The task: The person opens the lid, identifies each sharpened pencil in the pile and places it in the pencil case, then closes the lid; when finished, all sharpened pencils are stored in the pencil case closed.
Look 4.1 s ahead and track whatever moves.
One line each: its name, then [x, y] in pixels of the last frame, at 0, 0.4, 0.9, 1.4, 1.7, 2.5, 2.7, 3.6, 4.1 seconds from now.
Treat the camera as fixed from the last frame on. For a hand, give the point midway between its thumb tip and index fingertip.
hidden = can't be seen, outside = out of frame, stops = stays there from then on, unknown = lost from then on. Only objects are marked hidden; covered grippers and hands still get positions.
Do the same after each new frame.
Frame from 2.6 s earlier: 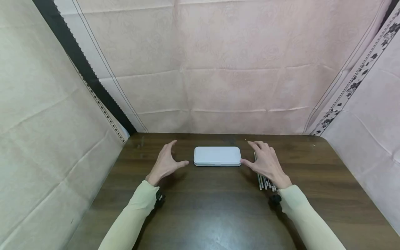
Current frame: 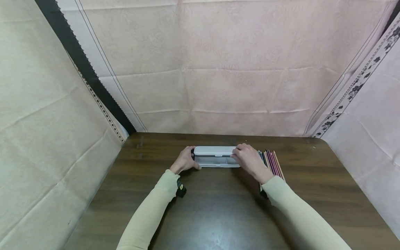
right hand: [231, 155] [234, 145] [236, 135] [235, 134] [236, 135] [252, 141] [260, 147] [279, 168] [281, 172]

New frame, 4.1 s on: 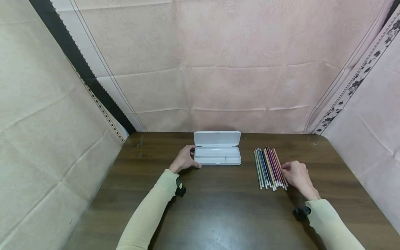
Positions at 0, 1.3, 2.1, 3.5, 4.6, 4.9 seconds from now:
yellow pencil: [281, 167] [283, 168] [277, 162] [235, 155] [219, 153] [218, 153]
right hand: [281, 169] [283, 172] [278, 168] [242, 158] [224, 153] [222, 154]

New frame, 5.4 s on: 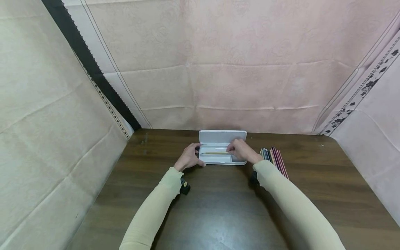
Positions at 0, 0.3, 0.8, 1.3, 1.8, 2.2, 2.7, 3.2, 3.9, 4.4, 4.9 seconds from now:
right hand: [226, 153] [226, 154] [226, 153] [234, 149] [250, 152] [262, 157] [274, 164] [282, 169] [284, 172] stops

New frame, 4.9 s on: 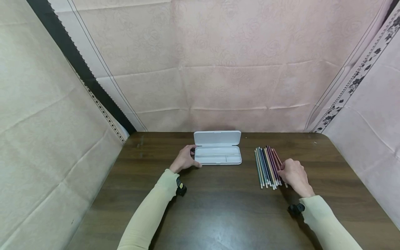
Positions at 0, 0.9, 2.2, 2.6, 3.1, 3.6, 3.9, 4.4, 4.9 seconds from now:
red pencil: [279, 167] [273, 161] [247, 159] [238, 157] [227, 155] [222, 152] [220, 152] [216, 153] [215, 153]
right hand: [279, 172] [273, 167] [251, 162] [243, 161] [232, 157] [226, 154] [224, 153] stops

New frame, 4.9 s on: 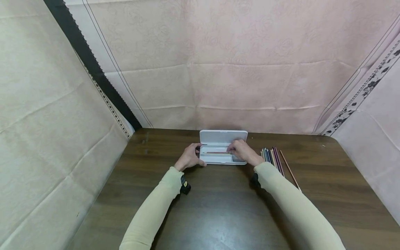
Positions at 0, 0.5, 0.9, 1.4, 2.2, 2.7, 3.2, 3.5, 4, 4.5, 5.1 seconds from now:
right hand: [227, 152] [227, 152] [226, 151] [233, 149] [255, 151] [268, 159] [275, 168] [276, 172] [278, 172] [280, 176] [280, 177]

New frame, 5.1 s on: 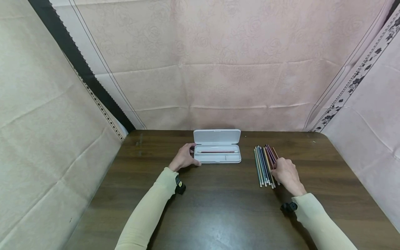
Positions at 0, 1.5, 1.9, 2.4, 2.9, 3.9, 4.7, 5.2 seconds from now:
pink pencil: [275, 165] [259, 156] [250, 156] [236, 152] [225, 150] [216, 150] stops
right hand: [273, 174] [263, 162] [255, 160] [242, 156] [232, 153] [223, 150] stops

